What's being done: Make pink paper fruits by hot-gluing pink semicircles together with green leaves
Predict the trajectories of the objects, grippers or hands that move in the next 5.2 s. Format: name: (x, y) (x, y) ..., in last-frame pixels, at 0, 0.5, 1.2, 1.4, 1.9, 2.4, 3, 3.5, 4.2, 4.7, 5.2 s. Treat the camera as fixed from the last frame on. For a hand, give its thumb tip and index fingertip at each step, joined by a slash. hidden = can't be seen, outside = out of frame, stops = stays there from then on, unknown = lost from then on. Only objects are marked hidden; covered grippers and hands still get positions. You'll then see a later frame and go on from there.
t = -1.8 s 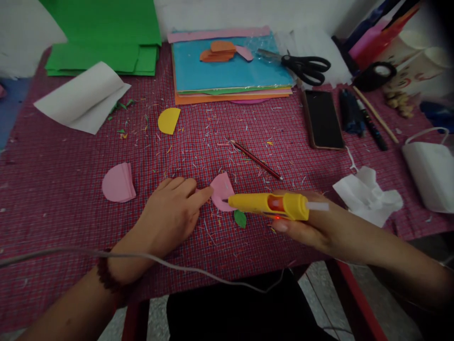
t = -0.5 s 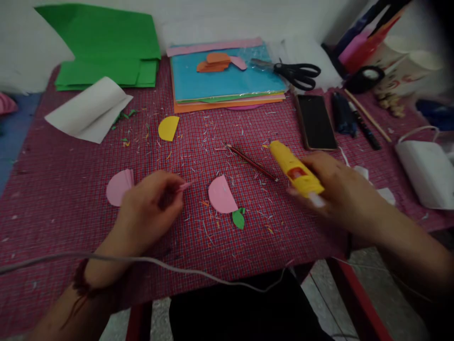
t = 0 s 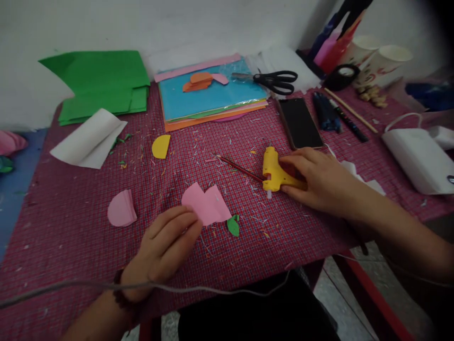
pink paper semicircle: (196, 203) (209, 207) (212, 205) (212, 204) (213, 204) (214, 204) (214, 204) (214, 205) (217, 205) (215, 207) (214, 210)
left hand: (189, 235)/(201, 227) (193, 233)/(209, 227) (198, 225)/(214, 221) (200, 224)/(214, 220) (204, 225)/(215, 220) (205, 226)/(217, 222) (205, 227)/(216, 222) (210, 228)/(217, 222) (215, 223)/(218, 196) (220, 225)/(215, 184) (157, 211)/(158, 192)
right hand: (282, 187)/(279, 167) (252, 231)/(242, 234) (256, 233)/(245, 237) (255, 232)/(244, 236) (256, 231)/(245, 237) (255, 231)/(245, 238) (256, 231)/(246, 238) (255, 231)/(245, 238) (254, 228)/(243, 235) (245, 222)/(230, 224) (253, 219)/(241, 223)

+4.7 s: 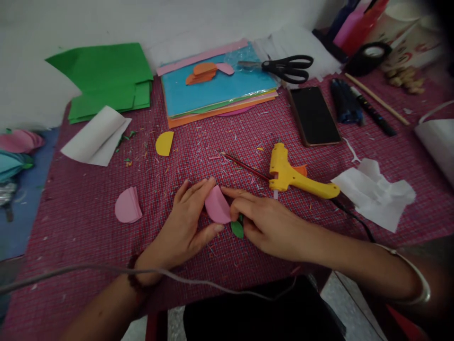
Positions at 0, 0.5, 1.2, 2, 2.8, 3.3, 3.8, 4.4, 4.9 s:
yellow hot glue gun: (289, 174) (289, 174) (289, 174) (321, 174) (260, 196) (269, 208) (281, 223) (259, 197) (261, 217)
pink paper semicircle: (127, 206) (125, 207) (122, 210) (188, 205) (198, 214) hidden hidden hidden (207, 224)
left hand: (222, 225)/(217, 183) (159, 210)/(159, 190) (132, 221)/(135, 194) (181, 207)/(191, 198) (196, 221)/(214, 210) (197, 220)/(212, 210) (197, 219)/(212, 209) (195, 226)/(207, 220) (194, 224)/(204, 220)
right hand: (248, 224)/(232, 225) (257, 221)/(244, 225) (276, 231)/(262, 234) (298, 191)/(293, 176) (246, 213)/(248, 209) (254, 227)/(260, 223) (266, 240)/(273, 235) (242, 214)/(247, 207) (246, 238)/(262, 230)

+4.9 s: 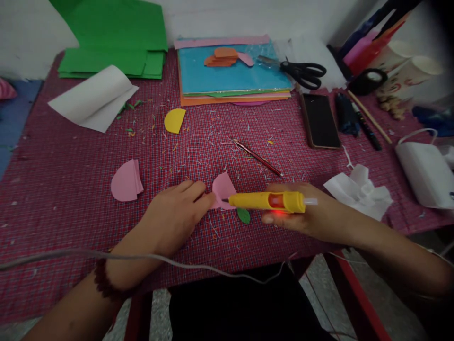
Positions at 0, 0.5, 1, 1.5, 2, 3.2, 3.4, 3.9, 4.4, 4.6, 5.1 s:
yellow hot glue gun: (274, 201) (291, 205) (265, 195) (279, 200) (275, 198) (299, 159) stops
pink paper semicircle: (215, 206) (214, 206) (209, 210) (211, 208) (211, 207) (214, 199) (222, 196) (223, 192) stops
left hand: (200, 204)/(209, 203) (201, 204)/(211, 200) (200, 206)/(210, 201) (203, 205)/(213, 199) (203, 204)/(212, 201) (202, 201)/(209, 204) (208, 204)/(218, 203) (208, 200)/(220, 197) (209, 198)/(221, 195) stops
right hand: (258, 219)/(271, 214) (269, 217)/(279, 216) (251, 211)/(267, 206) (262, 215)/(273, 211) (259, 214)/(269, 208) (252, 202)/(238, 199) (253, 201)/(237, 197) stops

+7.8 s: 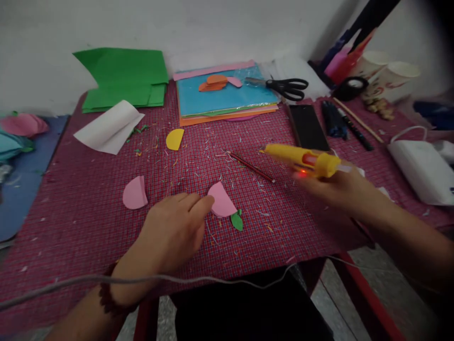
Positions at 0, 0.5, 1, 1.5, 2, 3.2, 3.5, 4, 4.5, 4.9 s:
yellow hot glue gun: (306, 160) (258, 188) (271, 199) (259, 203) (262, 188) (296, 165) stops
pink paper semicircle: hidden hidden hidden hidden hidden (208, 193) (220, 199) stops
left hand: (198, 217)/(213, 207) (205, 232)/(221, 222) (206, 229)/(221, 224) (208, 228)/(222, 221) (208, 230)/(221, 223) (199, 202)/(205, 204) (211, 216)/(220, 214) (214, 211)/(225, 211) stops
right hand: (290, 174)/(289, 169) (246, 201)/(252, 202) (257, 213)/(266, 212) (247, 216)/(258, 215) (247, 200)/(259, 200) (240, 204)/(232, 207) (239, 204)/(230, 205) stops

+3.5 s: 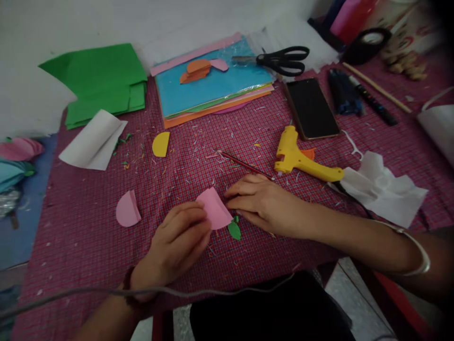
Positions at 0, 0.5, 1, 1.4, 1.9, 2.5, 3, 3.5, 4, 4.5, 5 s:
pink paper semicircle: (127, 209) (127, 209) (127, 209) (127, 209) (127, 209) (127, 209) (127, 209) (127, 209) (129, 208) (126, 207) (149, 171)
left hand: (205, 229)/(213, 228) (207, 223)/(218, 223) (208, 224)/(218, 222) (208, 223)/(217, 221) (213, 226)/(217, 222) (216, 225)/(218, 222) (217, 227)/(218, 223) (183, 220)/(187, 214) (133, 225)/(129, 203) (113, 211)/(122, 201) (168, 186)/(170, 180)
right hand: (235, 212)/(225, 213) (236, 212)/(225, 213) (235, 213)/(224, 212) (235, 211)/(224, 210) (235, 215)/(230, 215) (233, 219)/(231, 218) (238, 213)/(230, 219) (233, 219)/(216, 212) (236, 213)/(218, 207) (239, 212)/(219, 205) (301, 171)/(299, 150)

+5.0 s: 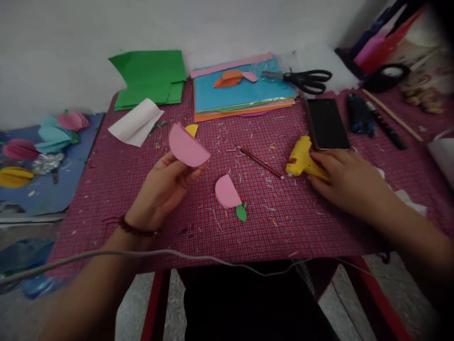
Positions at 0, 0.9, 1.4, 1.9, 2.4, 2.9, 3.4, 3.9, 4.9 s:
yellow hot glue gun: (305, 161) (304, 160) (304, 160) (304, 160) (304, 160) (304, 160) (300, 160) (289, 179) (266, 193)
pink paper semicircle: (187, 147) (200, 191) (196, 196) (201, 176) (226, 155) (215, 188) (208, 175) (214, 193) hidden
pink paper semicircle: hidden hidden hidden (202, 190) (171, 170) stops
left hand: (198, 161)/(200, 158) (211, 194)/(210, 186) (205, 193)/(207, 185) (176, 170)/(201, 170) (174, 174)/(175, 166) (209, 196)/(206, 184) (204, 179)/(207, 177) (210, 196)/(215, 196) (216, 215)/(225, 210)
right hand: (310, 176)/(311, 157) (274, 176)/(272, 162) (212, 197)/(209, 191) (214, 179)/(216, 179) (239, 157)/(241, 160) (223, 179)/(222, 177) (301, 173)/(302, 155) (293, 191)/(273, 189) (278, 210)/(259, 200)

